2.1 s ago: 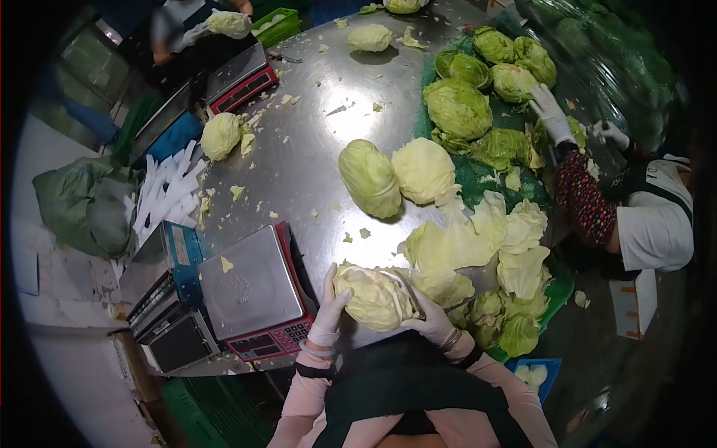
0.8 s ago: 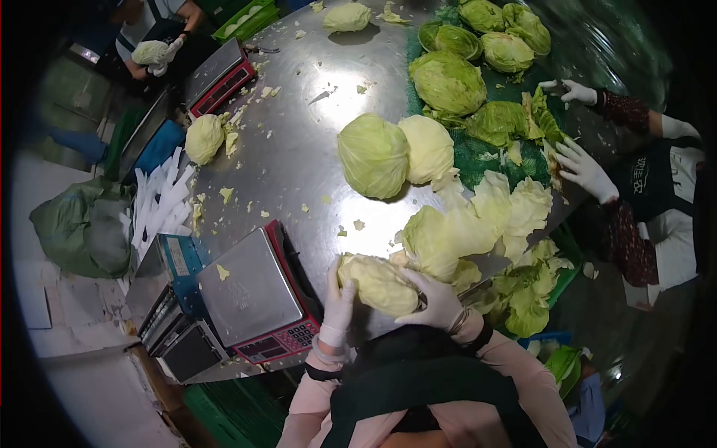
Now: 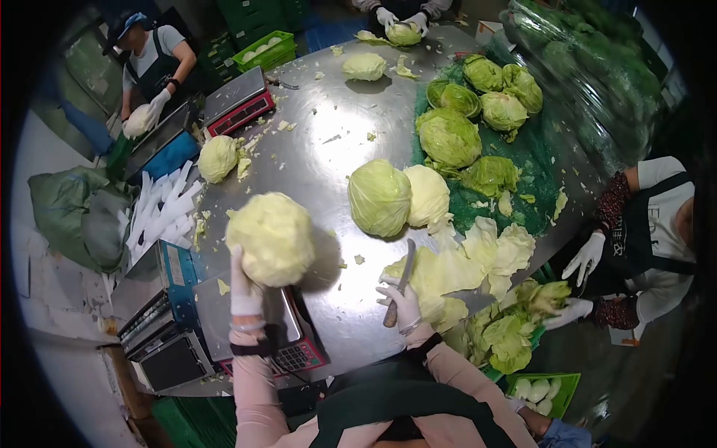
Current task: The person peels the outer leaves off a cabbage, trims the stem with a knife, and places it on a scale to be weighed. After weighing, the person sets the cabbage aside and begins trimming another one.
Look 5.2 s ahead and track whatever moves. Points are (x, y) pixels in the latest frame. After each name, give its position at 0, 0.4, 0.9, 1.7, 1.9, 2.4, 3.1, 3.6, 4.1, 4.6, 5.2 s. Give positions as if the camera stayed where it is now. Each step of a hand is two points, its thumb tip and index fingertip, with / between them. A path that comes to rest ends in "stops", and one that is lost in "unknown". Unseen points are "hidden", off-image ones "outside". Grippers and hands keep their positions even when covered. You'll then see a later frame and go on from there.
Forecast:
pale peeled cabbage: (271, 239) (241, 207) (231, 222) stops
large light green cabbage: (380, 198) (380, 198) (380, 198) (355, 215) (385, 262) (398, 299) (399, 299) (405, 297) (398, 301) (409, 292) (426, 309)
trimming knife: (401, 282) (501, 287) (447, 266) (495, 265) (450, 272) (436, 312) (428, 309) (425, 282) (474, 268) (476, 281) (465, 271)
pile of loose cabbage leaves: (465, 263) (493, 263) (518, 315) stops
ragged pale cabbage leaf: hidden hidden hidden hidden hidden hidden hidden hidden (457, 278) (490, 283) (490, 283)
green outer cabbage leaf: hidden hidden hidden hidden hidden hidden hidden hidden hidden (448, 312) (467, 339)
left hand: (236, 247)/(252, 238) (221, 204)/(228, 208) (281, 165)/(248, 155) (331, 224)/(341, 212) (342, 277)/(366, 259) (389, 307)/(363, 288) (390, 305)/(364, 288) (402, 307)/(373, 287) (378, 306)/(372, 289) (389, 303)/(376, 281) (413, 305)/(413, 267)
right hand: (388, 287)/(385, 279) (487, 296)/(485, 289) (431, 281)/(433, 268) (482, 277)/(481, 266) (451, 277)/(442, 268) (443, 320)/(436, 311) (438, 324)/(438, 316) (427, 297)/(435, 275) (469, 274)/(470, 270) (458, 305)/(464, 289) (455, 295)/(456, 282)

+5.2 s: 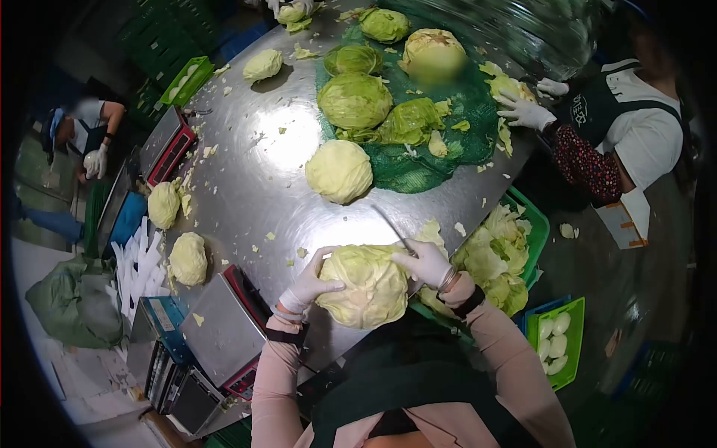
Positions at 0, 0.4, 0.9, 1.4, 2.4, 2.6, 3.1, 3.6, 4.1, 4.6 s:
trimming knife: (397, 233) (391, 260) (384, 291) (385, 276) (392, 243) (390, 285) (390, 300) stops
ragged pale cabbage leaf: (431, 235) (426, 247) (375, 227) stops
left hand: (346, 287)/(340, 246) (348, 266)/(334, 237) (368, 297)/(318, 267) (363, 287)/(318, 256) (351, 294)/(327, 271) (356, 299)/(328, 283) (361, 302)/(331, 289) stops
right hand: (392, 262)/(393, 247) (446, 256)/(451, 247) (399, 297)/(406, 305) (399, 283)/(407, 280) (394, 263)/(395, 254) (405, 295)/(400, 308) (404, 310)/(407, 326) (406, 308)/(408, 329) (401, 309)/(410, 314) (403, 311)/(409, 316)

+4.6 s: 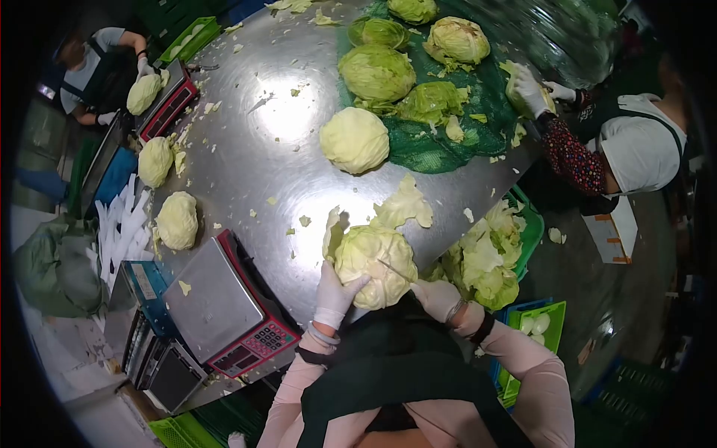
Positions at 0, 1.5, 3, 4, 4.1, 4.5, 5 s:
large light green cabbage: (374, 265) (376, 259) (347, 287) (330, 279) (301, 249) (242, 177) (204, 182)
trimming knife: (401, 276) hidden (376, 255) hidden hidden hidden (511, 230)
ragged pale cabbage leaf: (403, 204) (403, 204) (403, 204) (403, 204) (403, 204) (485, 166) (490, 178)
curled cabbage leaf: (334, 231) (334, 231) (334, 231) (323, 190) (339, 192) (456, 220) hidden
broad pale cabbage leaf: hidden hidden (359, 229) (349, 202) (368, 211) (491, 212) (485, 248)
left hand: (369, 278)/(337, 259) (368, 269)/(340, 253) (333, 302)/(309, 273) (270, 282)/(296, 248) (245, 258)/(268, 228) (217, 190)/(218, 193) (202, 186)/(188, 212)
right hand: (412, 290)/(415, 297) (433, 231)/(438, 228) (371, 295)/(371, 257) (321, 245)/(308, 223) (333, 236)/(330, 228) (471, 242)/(476, 217) (504, 248)/(507, 235)

